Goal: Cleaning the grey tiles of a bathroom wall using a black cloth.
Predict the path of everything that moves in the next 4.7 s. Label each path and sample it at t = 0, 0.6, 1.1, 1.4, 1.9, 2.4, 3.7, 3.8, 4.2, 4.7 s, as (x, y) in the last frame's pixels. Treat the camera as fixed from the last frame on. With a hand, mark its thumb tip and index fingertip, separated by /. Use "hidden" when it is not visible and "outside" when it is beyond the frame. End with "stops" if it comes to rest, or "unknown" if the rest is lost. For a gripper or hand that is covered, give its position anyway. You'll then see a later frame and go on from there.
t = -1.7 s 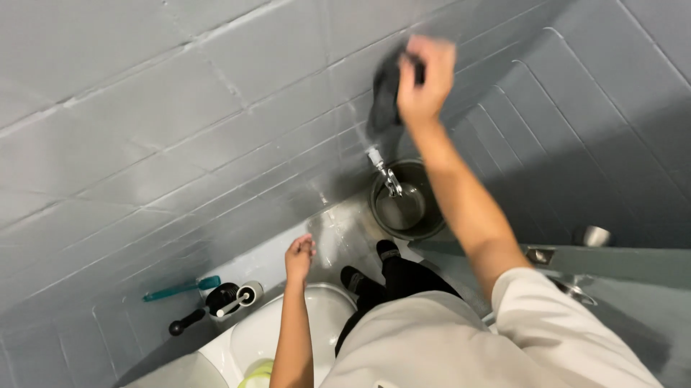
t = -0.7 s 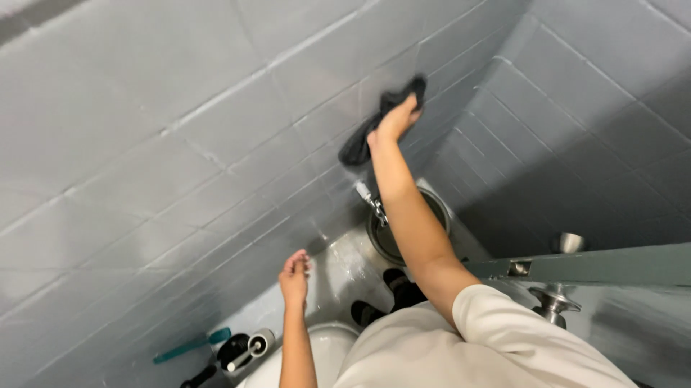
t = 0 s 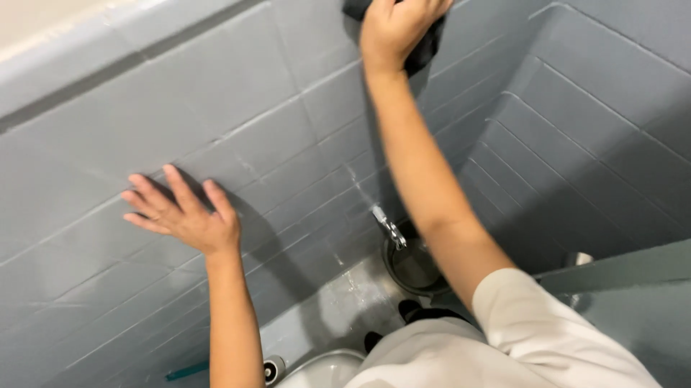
black cloth: (355, 132) (284, 102) (336, 113) (362, 112) (367, 125) (355, 112) (334, 85) (330, 85) (363, 68) outside
left hand: (208, 179)/(170, 166) (260, 161)/(233, 154) (333, 157)/(297, 148) (361, 149)/(336, 144) (365, 148)/(358, 138) (348, 127)/(347, 130) (336, 102)/(320, 89) (330, 101)/(318, 89) (367, 90)/(359, 91) (339, 109)/(318, 87)

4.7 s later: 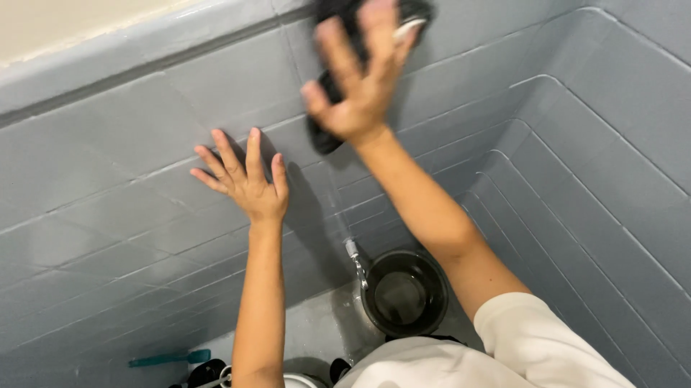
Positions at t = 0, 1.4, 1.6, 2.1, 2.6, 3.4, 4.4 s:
black cloth: (356, 54) (418, 84) (393, 158) (390, 116) (412, 184) (383, 152) (362, 237)
left hand: (282, 151)/(258, 130) (303, 161)/(298, 142) (313, 168)/(317, 149) (335, 218)/(345, 211) (327, 260)/(335, 254) (355, 208)/(343, 182) (334, 246)/(337, 239)
right hand: (310, 83)/(333, 38) (414, 81)/(460, 56) (370, 159)/(415, 136) (362, 103)/(408, 87) (426, 163)/(435, 170) (391, 158)/(395, 149) (378, 213)/(379, 228)

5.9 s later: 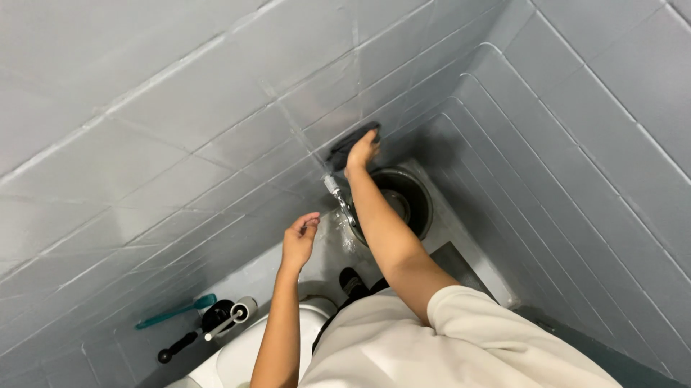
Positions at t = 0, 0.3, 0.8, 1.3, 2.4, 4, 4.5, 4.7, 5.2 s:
black cloth: (351, 147) (353, 148) (408, 49) (448, 52) (453, 25) outside outside outside outside
left hand: (314, 227)/(318, 216) (318, 226)/(322, 215) (335, 189)/(340, 180) (336, 224)/(343, 212) (360, 202)/(365, 191) (244, 74)/(230, 40) (251, 72)/(240, 31) (250, 72)/(240, 32) (288, 58)/(286, 19)
right hand: (374, 127)/(377, 136) (385, 122)/(368, 131) (393, 51)/(461, 18) (460, 40)/(488, 44) (450, 27)/(474, 3) outside outside outside outside

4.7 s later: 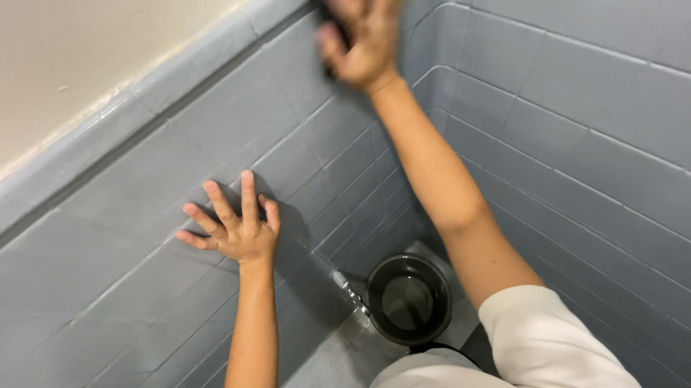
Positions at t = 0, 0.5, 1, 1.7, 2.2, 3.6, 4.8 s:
black cloth: (340, 27) (414, 98) outside (399, 84) (421, 98) (380, 228) (377, 255)
left hand: (256, 193)/(247, 171) (280, 179)/(274, 157) (286, 181)/(281, 160) (295, 180)/(292, 157) (306, 180)/(304, 157) (368, 253)/(372, 246) (369, 256)/(375, 250)
right hand: (323, 33)/(332, 2) (422, 72)/(444, 75) outside (410, 74)/(421, 71) (418, 96)/(428, 88) (396, 210)/(390, 221) (391, 236)/(387, 245)

